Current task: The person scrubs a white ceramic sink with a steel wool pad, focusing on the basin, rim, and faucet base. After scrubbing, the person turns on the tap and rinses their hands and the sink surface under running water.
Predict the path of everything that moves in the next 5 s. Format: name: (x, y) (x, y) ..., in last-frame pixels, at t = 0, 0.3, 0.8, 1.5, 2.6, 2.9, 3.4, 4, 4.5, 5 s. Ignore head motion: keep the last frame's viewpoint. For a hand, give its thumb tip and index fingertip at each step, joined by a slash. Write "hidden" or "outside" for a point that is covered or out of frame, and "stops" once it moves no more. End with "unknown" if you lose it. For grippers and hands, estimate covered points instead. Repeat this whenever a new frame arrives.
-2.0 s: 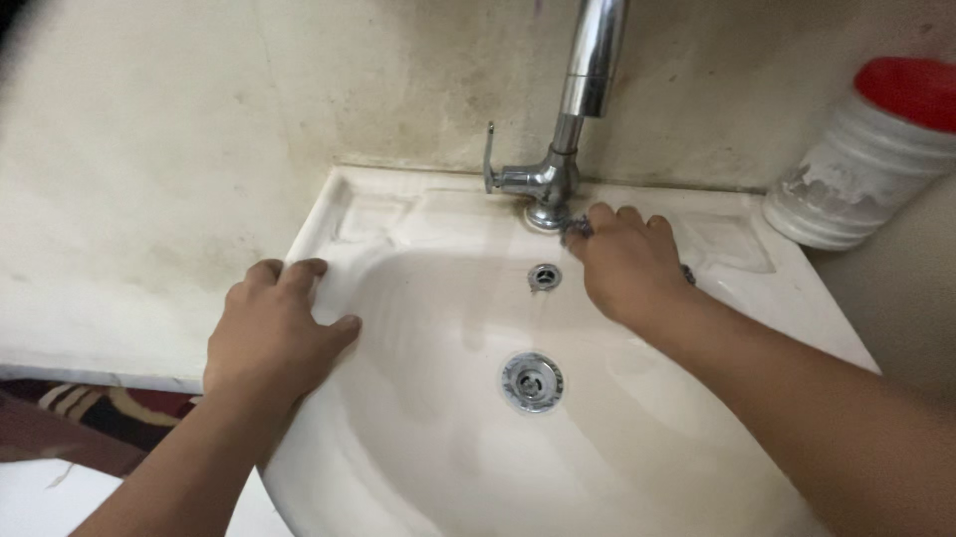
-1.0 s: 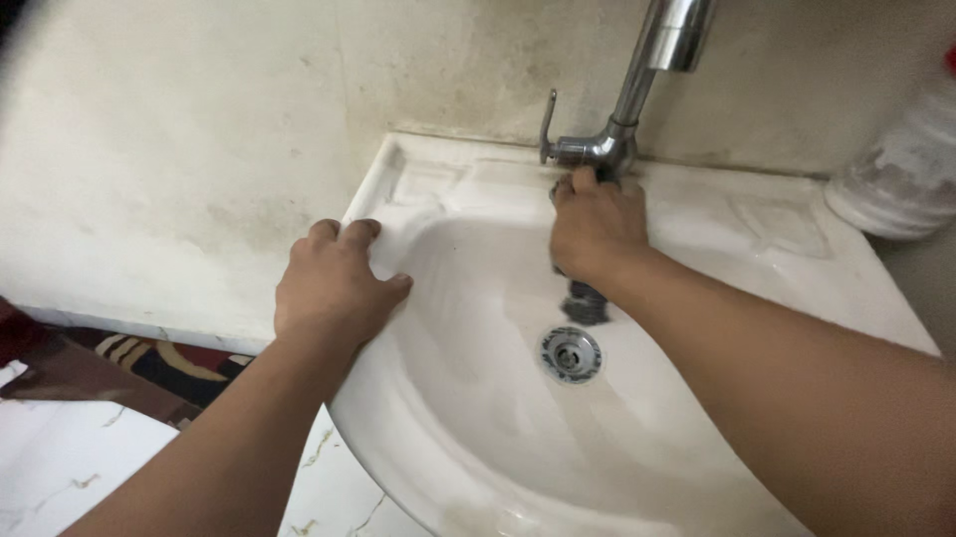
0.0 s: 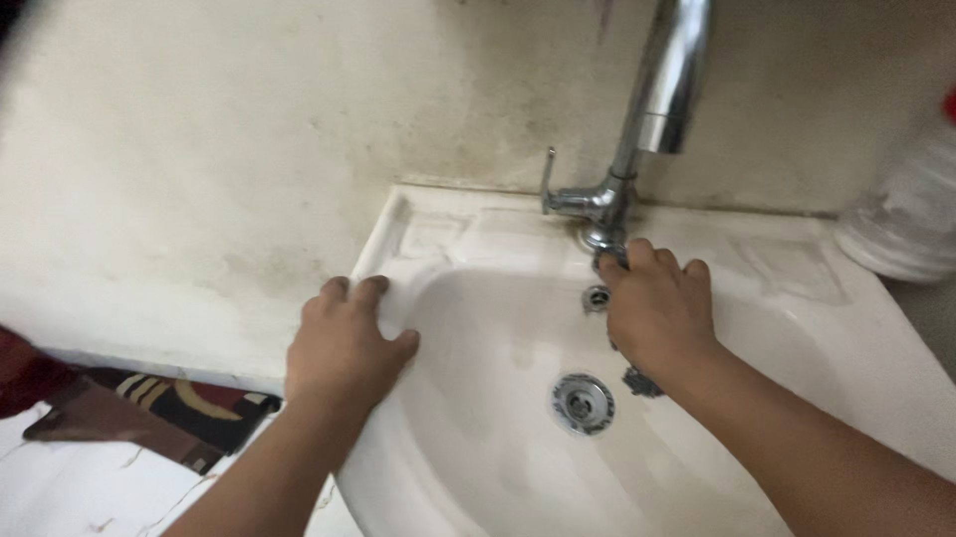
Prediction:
steel wool pad: (639, 379) (624, 378) (593, 258) (586, 314) (552, 296) (552, 290) (555, 306) (556, 315) (564, 325) (561, 330)
left hand: (414, 340)/(382, 281) (433, 339)/(401, 279) (422, 340)/(387, 279) (419, 344)/(391, 284) (426, 344)/(398, 282) (424, 343)/(396, 281) (421, 344)/(393, 281) stops
right hand: (629, 314)/(608, 272) (617, 303)/(616, 284) (601, 313)/(586, 259) (610, 334)/(587, 252) (549, 323)/(587, 246) (553, 316)/(587, 287) (559, 329)/(587, 277) (559, 342)/(592, 271) (571, 355)/(604, 261) (572, 359)/(601, 262)

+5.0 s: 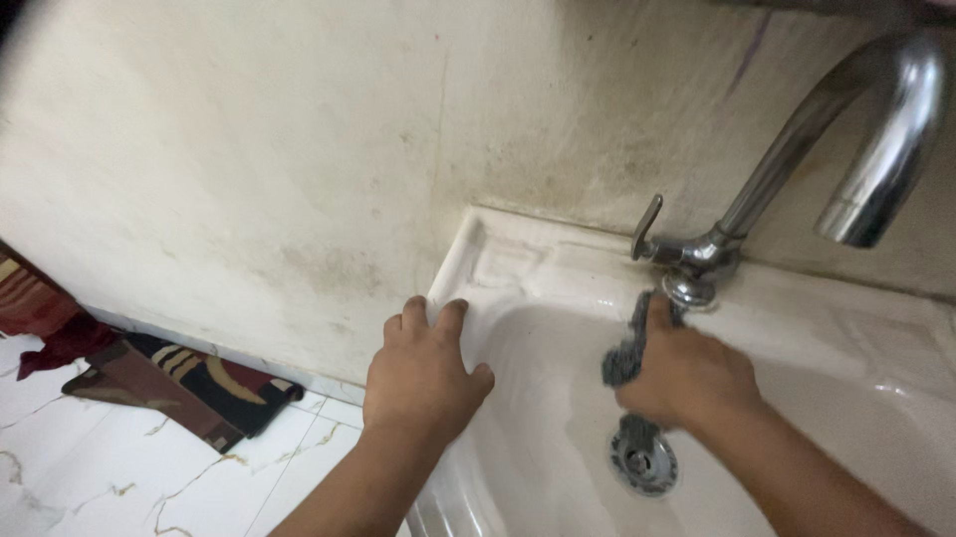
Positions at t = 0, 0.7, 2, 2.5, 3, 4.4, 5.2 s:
steel wool pad: (623, 364) (589, 322) (574, 319) (553, 300) (532, 293) (619, 335) (719, 354)
left hand: (480, 374)/(454, 306) (481, 373)/(453, 295) (499, 378)/(469, 304) (497, 374)/(467, 298) (495, 373)/(457, 292) (489, 363)/(452, 291) (501, 361)/(464, 287)
right hand: (634, 398)/(670, 296) (579, 320)/(620, 314) (573, 318)/(604, 300) (555, 306)/(583, 303) (547, 305)/(562, 257) (625, 370)/(645, 274) (706, 361)/(763, 316)

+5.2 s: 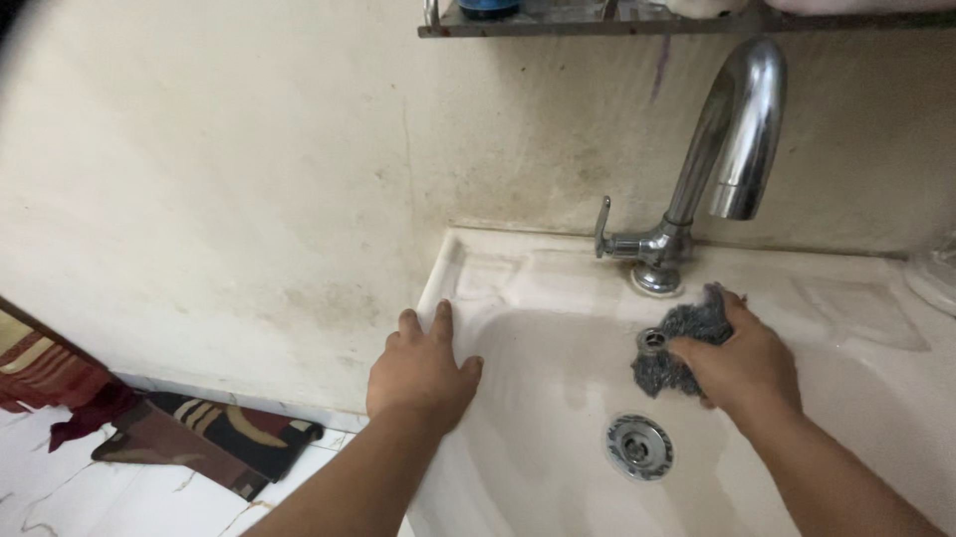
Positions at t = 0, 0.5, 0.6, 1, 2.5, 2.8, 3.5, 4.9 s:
steel wool pad: (680, 340) (678, 282) (671, 277) (660, 274) (681, 329) (648, 322) (661, 311) (766, 308)
right hand: (667, 347)/(717, 301) (720, 337)/(666, 287) (700, 326)/(652, 287) (692, 340)/(642, 282) (699, 379)/(664, 278) (661, 346)/(634, 265) (653, 291)/(687, 270) (659, 307)/(651, 288)

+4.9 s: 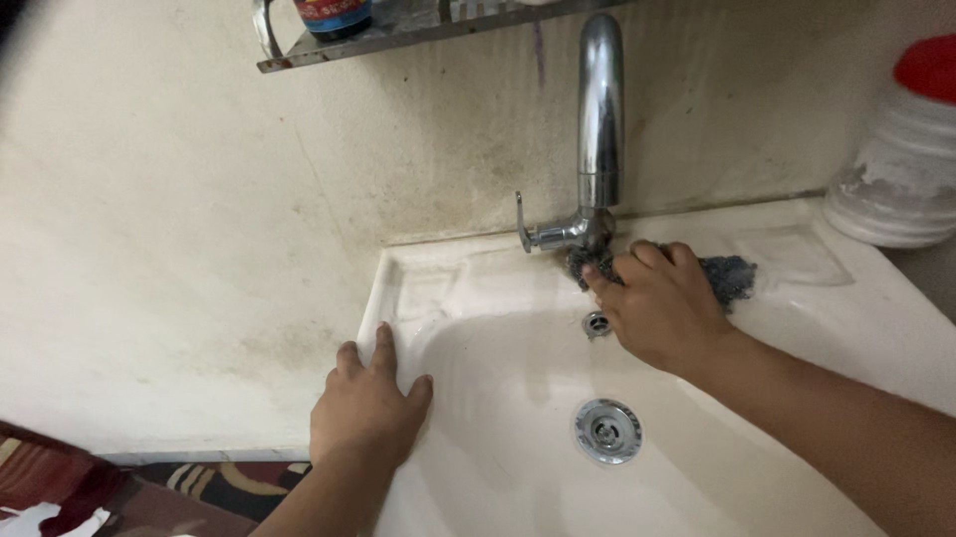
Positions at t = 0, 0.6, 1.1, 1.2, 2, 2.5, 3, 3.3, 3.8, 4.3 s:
steel wool pad: (702, 274) (660, 286) (627, 281) (690, 370) (639, 359) (677, 288) (762, 255) (803, 281) (793, 251) (774, 320)
right hand: (602, 292)/(593, 275) (583, 287)/(570, 257) (644, 304)/(637, 287) (637, 286)/(631, 268) (609, 264)/(613, 258) (601, 244)/(593, 242) (647, 256)/(646, 261) (669, 259)/(647, 252) (662, 254)/(641, 250) (651, 298)/(626, 286)

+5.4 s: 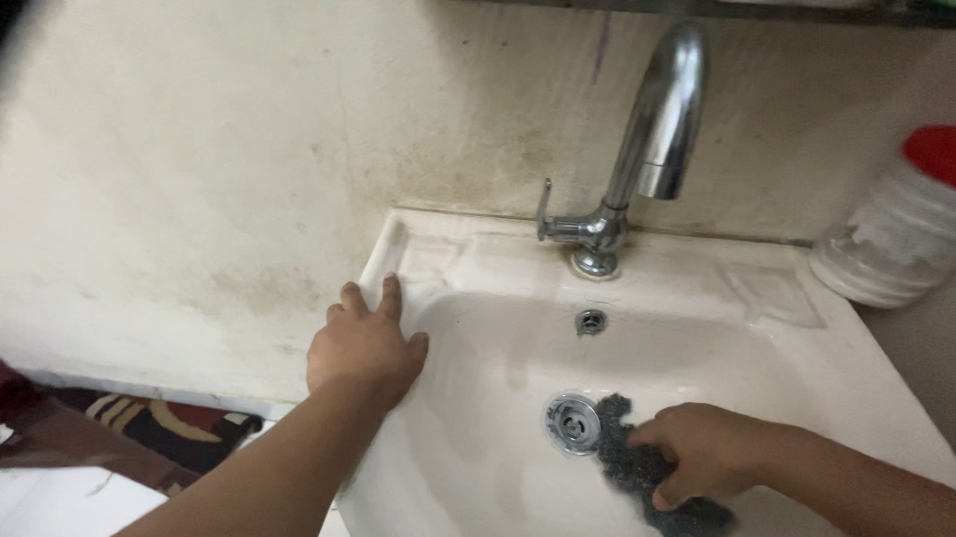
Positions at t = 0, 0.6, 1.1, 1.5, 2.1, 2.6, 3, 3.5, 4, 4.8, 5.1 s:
steel wool pad: (645, 470) (614, 507) (462, 364) (689, 445) (507, 515) (809, 362) (832, 502) (812, 304) outside (423, 224) (401, 250)
left hand: (421, 339)/(387, 277) (424, 337)/(396, 277) (420, 323)/(394, 277) (420, 324)/(393, 276) (420, 331)/(399, 286) (407, 342)/(382, 296) (396, 344)/(370, 298) (394, 353)/(364, 308) (387, 330)/(367, 311) (424, 365)/(365, 291) (424, 377)/(368, 279)
right hand: (662, 508)/(632, 447) (647, 514)/(649, 514) (473, 395)/(468, 349) (709, 473)/(703, 460) outside/(520, 530) (862, 403)/(838, 377) outside/(857, 520) (840, 345)/(828, 325) outside (436, 253)/(418, 241) (416, 288)/(403, 276)

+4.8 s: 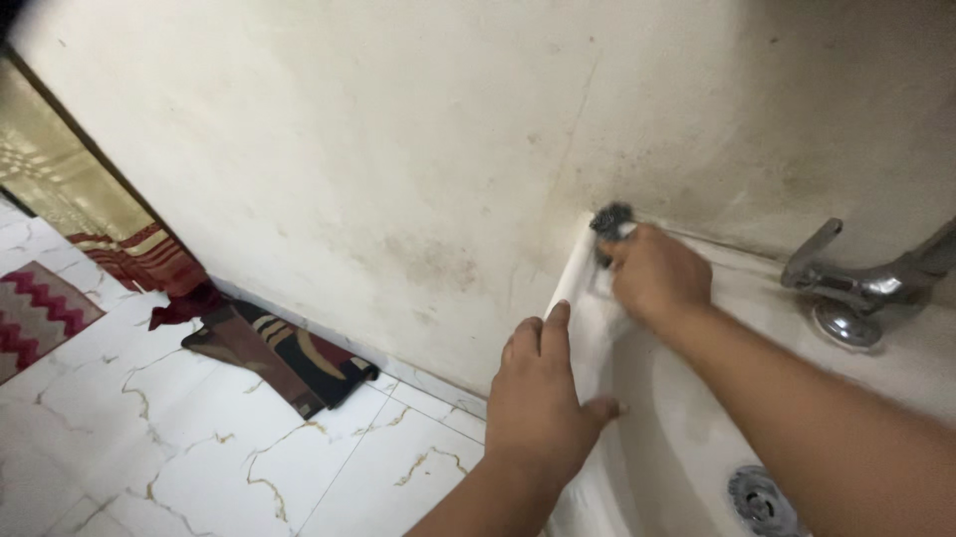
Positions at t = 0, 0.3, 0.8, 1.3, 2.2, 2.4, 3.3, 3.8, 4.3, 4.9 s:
steel wool pad: (609, 230) (581, 257) (717, 245) (759, 252) (842, 342) (915, 369) (915, 320) (913, 284) outside outside
left hand: (609, 406)/(548, 302) (606, 419)/(553, 290) (608, 414)/(552, 299) (610, 413)/(554, 301) (611, 405)/(551, 299) (609, 410)/(547, 299) (599, 408)/(546, 299) (600, 401)/(561, 308) (620, 401)/(588, 311) (612, 395)/(575, 310)
right hand: (619, 267)/(596, 248) (593, 304)/(576, 285) (719, 279)/(719, 263) (733, 305)/(750, 272) (864, 417)/(819, 341) outside/(921, 359) (919, 371)/(898, 350) (926, 340)/(901, 330) outside outside

